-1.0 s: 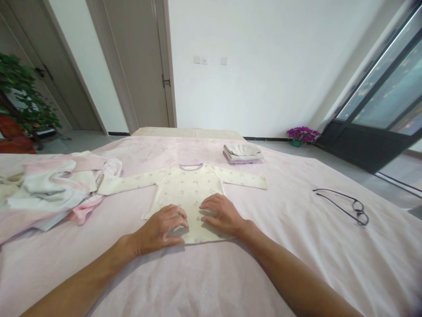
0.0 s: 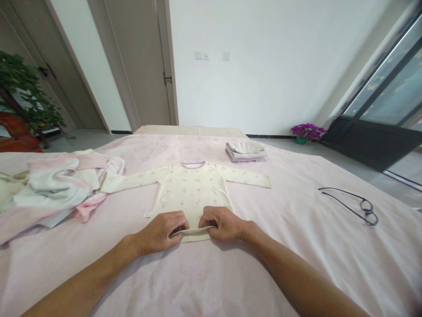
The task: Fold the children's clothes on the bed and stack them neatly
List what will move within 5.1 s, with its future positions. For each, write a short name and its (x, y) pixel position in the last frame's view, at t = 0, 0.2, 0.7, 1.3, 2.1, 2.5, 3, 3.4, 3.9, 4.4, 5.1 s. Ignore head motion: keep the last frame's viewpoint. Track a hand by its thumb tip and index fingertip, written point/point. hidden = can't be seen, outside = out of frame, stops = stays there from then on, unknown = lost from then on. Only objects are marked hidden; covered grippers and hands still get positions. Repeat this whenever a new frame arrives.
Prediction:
left hand: (179, 232)/(185, 234) (179, 237)/(186, 238) (187, 218)/(190, 202) (184, 200)/(183, 184) (180, 184)/(179, 179) (184, 172)/(181, 164) (171, 178)/(168, 169) (152, 179)/(149, 171) (143, 177)/(138, 172) (134, 179)/(136, 174) (127, 182)/(131, 185)
right hand: (214, 231)/(199, 230) (215, 235)/(200, 235) (202, 216)/(199, 198) (206, 189)/(208, 179) (201, 169)/(206, 162) (202, 169)/(206, 161) (202, 169)/(208, 161) (202, 169)/(207, 162) (207, 178)/(211, 169) (202, 185)/(206, 175) (203, 185)/(205, 176)

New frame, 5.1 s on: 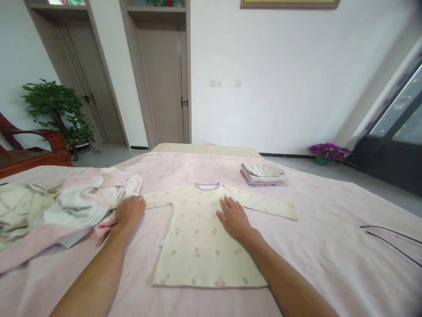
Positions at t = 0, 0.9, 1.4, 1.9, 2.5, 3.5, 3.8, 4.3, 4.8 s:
cream patterned long-sleeve child's shirt: (207, 225) (206, 226) (207, 226) (207, 226) (208, 237) (211, 233) (214, 233) (216, 232) (218, 232)
left hand: (142, 202)/(145, 206) (155, 200)/(153, 203) (137, 198)/(137, 192) (136, 194)/(135, 184) (197, 208)/(196, 195) (173, 248)/(170, 249) (188, 257)/(192, 252) (189, 216)/(191, 211) (198, 237)/(201, 218)

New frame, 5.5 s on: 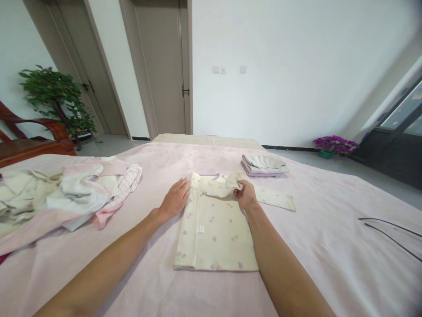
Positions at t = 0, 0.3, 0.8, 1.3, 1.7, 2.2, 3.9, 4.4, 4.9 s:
cream patterned long-sleeve child's shirt: (216, 220) (216, 219) (216, 220) (216, 230) (213, 202) (212, 206) (212, 208) (210, 207) (213, 213)
left hand: (190, 193)/(192, 185) (196, 188)/(196, 179) (192, 183)/(194, 178) (190, 180)/(193, 176) (190, 180)/(193, 176) (191, 179)/(193, 176) (189, 178)/(191, 177) (193, 179)/(189, 175) (196, 185)/(197, 176)
right hand: (238, 181)/(238, 179) (238, 182)/(237, 180) (229, 188)/(226, 183) (198, 222)/(189, 224) (203, 233)/(196, 224) (198, 233)/(188, 226) (197, 239)/(192, 237) (199, 241)/(194, 240) (200, 249)/(190, 247)

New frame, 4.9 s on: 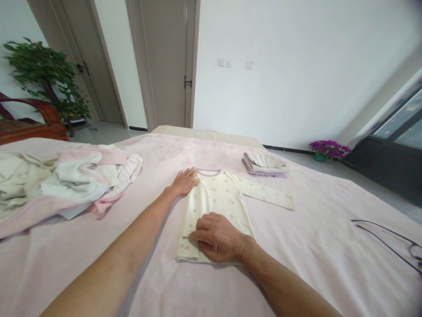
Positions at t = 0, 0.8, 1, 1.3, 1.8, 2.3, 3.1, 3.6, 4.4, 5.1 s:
cream patterned long-sleeve child's shirt: (213, 206) (213, 206) (213, 206) (213, 206) (213, 206) (213, 206) (219, 214) (227, 221) (220, 218) (213, 218)
left hand: (199, 180)/(199, 171) (198, 181)/(198, 172) (196, 178)/(198, 172) (208, 191)/(206, 179) (208, 206)/(206, 190) (205, 230)/(209, 211) (213, 237)/(220, 222) (222, 186)/(225, 188) (202, 179)/(198, 172) (188, 170)/(186, 164)
right hand: (203, 244)/(194, 242) (209, 253)/(201, 254) (212, 242)/(200, 236) (206, 241)/(201, 237) (209, 239)/(206, 239) (234, 203)/(228, 198) (289, 198)/(294, 194) (246, 188)/(244, 180) (246, 218)/(242, 205) (231, 210)/(230, 192)

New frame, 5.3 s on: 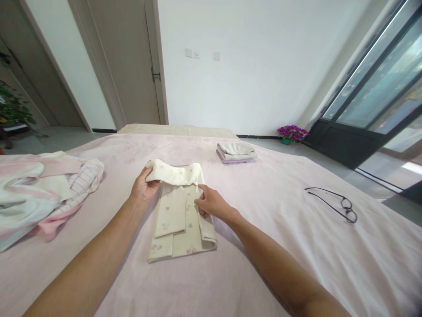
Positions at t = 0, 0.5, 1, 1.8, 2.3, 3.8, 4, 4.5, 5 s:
cream patterned long-sleeve child's shirt: (183, 211) (182, 211) (182, 211) (182, 210) (182, 210) (182, 210) (182, 210) (181, 184) (185, 196)
left hand: (153, 168)/(151, 162) (155, 174)/(152, 168) (155, 177)/(153, 170) (150, 171)/(147, 165) (148, 165)/(144, 161) (155, 164)/(151, 157) (161, 164)/(157, 155) (198, 200)/(208, 197) (202, 218)/(207, 220)
right hand: (199, 203)/(196, 187) (199, 230)/(197, 222) (207, 232)/(199, 225) (202, 200)/(199, 188) (196, 205)/(194, 188) (201, 189)/(198, 179) (201, 183)/(196, 176) (198, 171)/(194, 174) unknown

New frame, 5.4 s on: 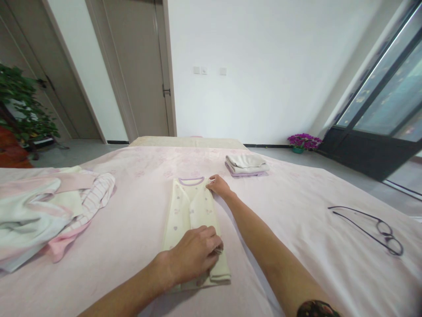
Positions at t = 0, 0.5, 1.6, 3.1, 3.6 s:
cream patterned long-sleeve child's shirt: (194, 218) (183, 212) (191, 230) (192, 227) (192, 227)
left hand: (214, 253)/(218, 253) (212, 240)/(215, 217) (179, 292)/(180, 291) (189, 199)/(185, 186) (165, 237)/(175, 218)
right hand: (208, 187)/(211, 180) (203, 188)/(205, 179) (209, 287)/(214, 278) (196, 190)/(202, 181) (218, 227)/(210, 215)

